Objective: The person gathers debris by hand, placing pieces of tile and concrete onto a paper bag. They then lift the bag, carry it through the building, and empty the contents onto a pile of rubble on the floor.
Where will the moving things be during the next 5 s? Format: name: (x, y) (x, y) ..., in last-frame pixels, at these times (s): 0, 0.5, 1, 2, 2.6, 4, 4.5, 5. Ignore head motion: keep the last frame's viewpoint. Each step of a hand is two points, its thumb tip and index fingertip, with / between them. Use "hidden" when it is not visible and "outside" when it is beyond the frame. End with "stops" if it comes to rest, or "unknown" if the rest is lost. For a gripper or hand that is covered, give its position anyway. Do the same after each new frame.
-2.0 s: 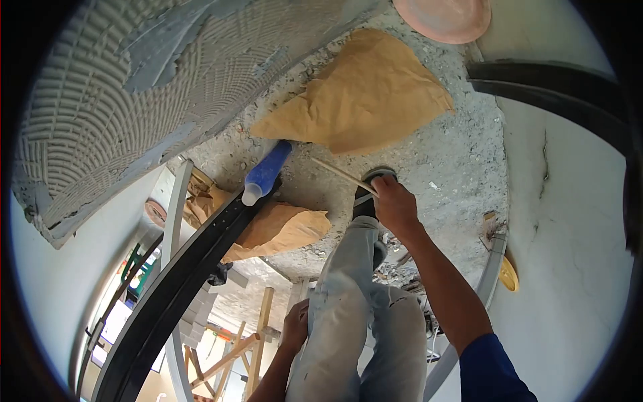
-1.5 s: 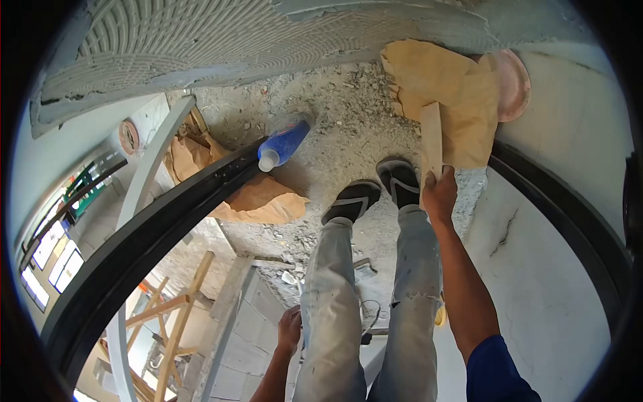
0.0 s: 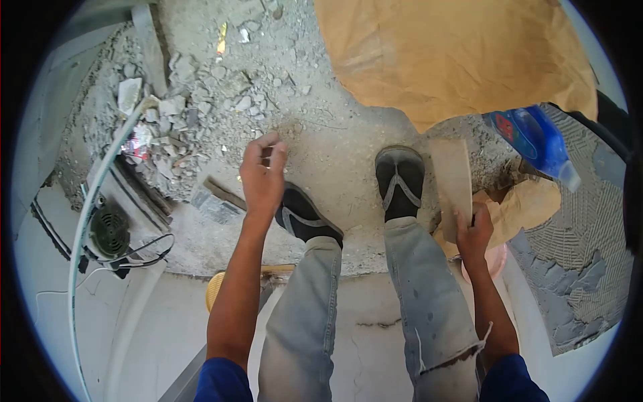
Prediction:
long beige tile strip: (452, 186) (235, 14) (198, 65) (189, 83) (263, 62) (232, 125) (261, 141) (363, 24)
left hand: (286, 147)/(278, 137) (248, 130)/(251, 127) (190, 166)/(187, 159) (318, 294)/(325, 281) (211, 206)/(192, 222) (227, 192)/(205, 192) (223, 201)/(214, 196) (206, 213)/(200, 210)
right hand: (455, 212)/(468, 213) (273, 44)/(267, 25) (259, 79)/(232, 63) (252, 88)/(227, 76) (303, 68)/(305, 54) (268, 147)/(273, 133) (277, 153)/(280, 139) (385, 39)/(367, 31)

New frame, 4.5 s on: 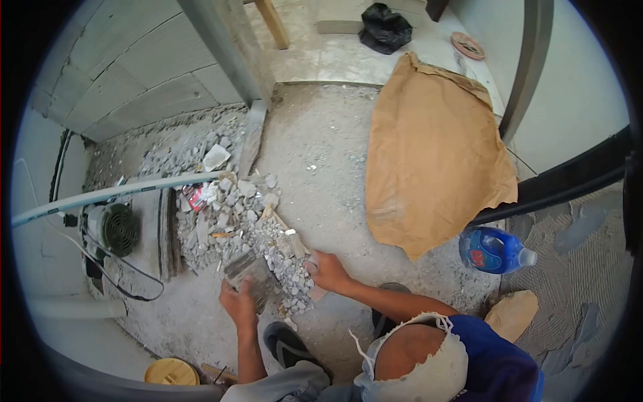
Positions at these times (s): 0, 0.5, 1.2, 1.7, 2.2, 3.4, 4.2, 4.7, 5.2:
long beige tile strip: (295, 251) (392, 180) (347, 243) (293, 321) (280, 253) (292, 236) (431, 251) (431, 180) (443, 215)
square gray tile piece: (251, 278) (231, 289) (240, 328) (235, 335) (235, 343) (246, 319) (256, 327) stops
large brown paper bag: (437, 153) (437, 153) (437, 153) (437, 153) (437, 153) (437, 153) (437, 153) (412, 97) (410, 100)
left hand: (247, 278)/(240, 272) (219, 286)/(214, 281) (235, 328)/(228, 321) (228, 338)/(220, 332) (229, 345)/(218, 339) (243, 322)/(233, 316) (222, 283)/(204, 269) (365, 136)/(354, 167) (387, 89)/(385, 83)
right hand: (305, 264)/(310, 257) (402, 193)/(392, 188) (362, 262)/(366, 252) (333, 322)/(326, 316) (315, 265)/(312, 252) (304, 134)/(309, 123) (429, 276)/(434, 274) (430, 213)/(433, 207) (435, 247)/(447, 230)

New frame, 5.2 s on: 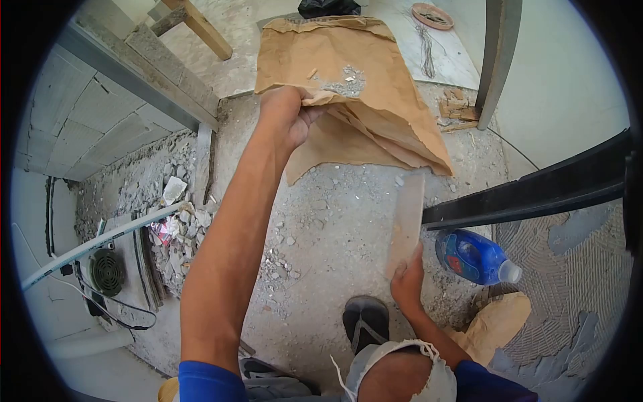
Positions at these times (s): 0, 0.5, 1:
long beige tile strip: (406, 226) (333, 218) (268, 233)
large brown paper bag: (347, 95) (335, 106) (303, 124)
left hand: (307, 92)/(309, 84) (290, 112)/(293, 101) (231, 156)/(229, 141)
right hand: (403, 260)/(416, 239) (355, 257)/(359, 231) (303, 256)/(296, 231)

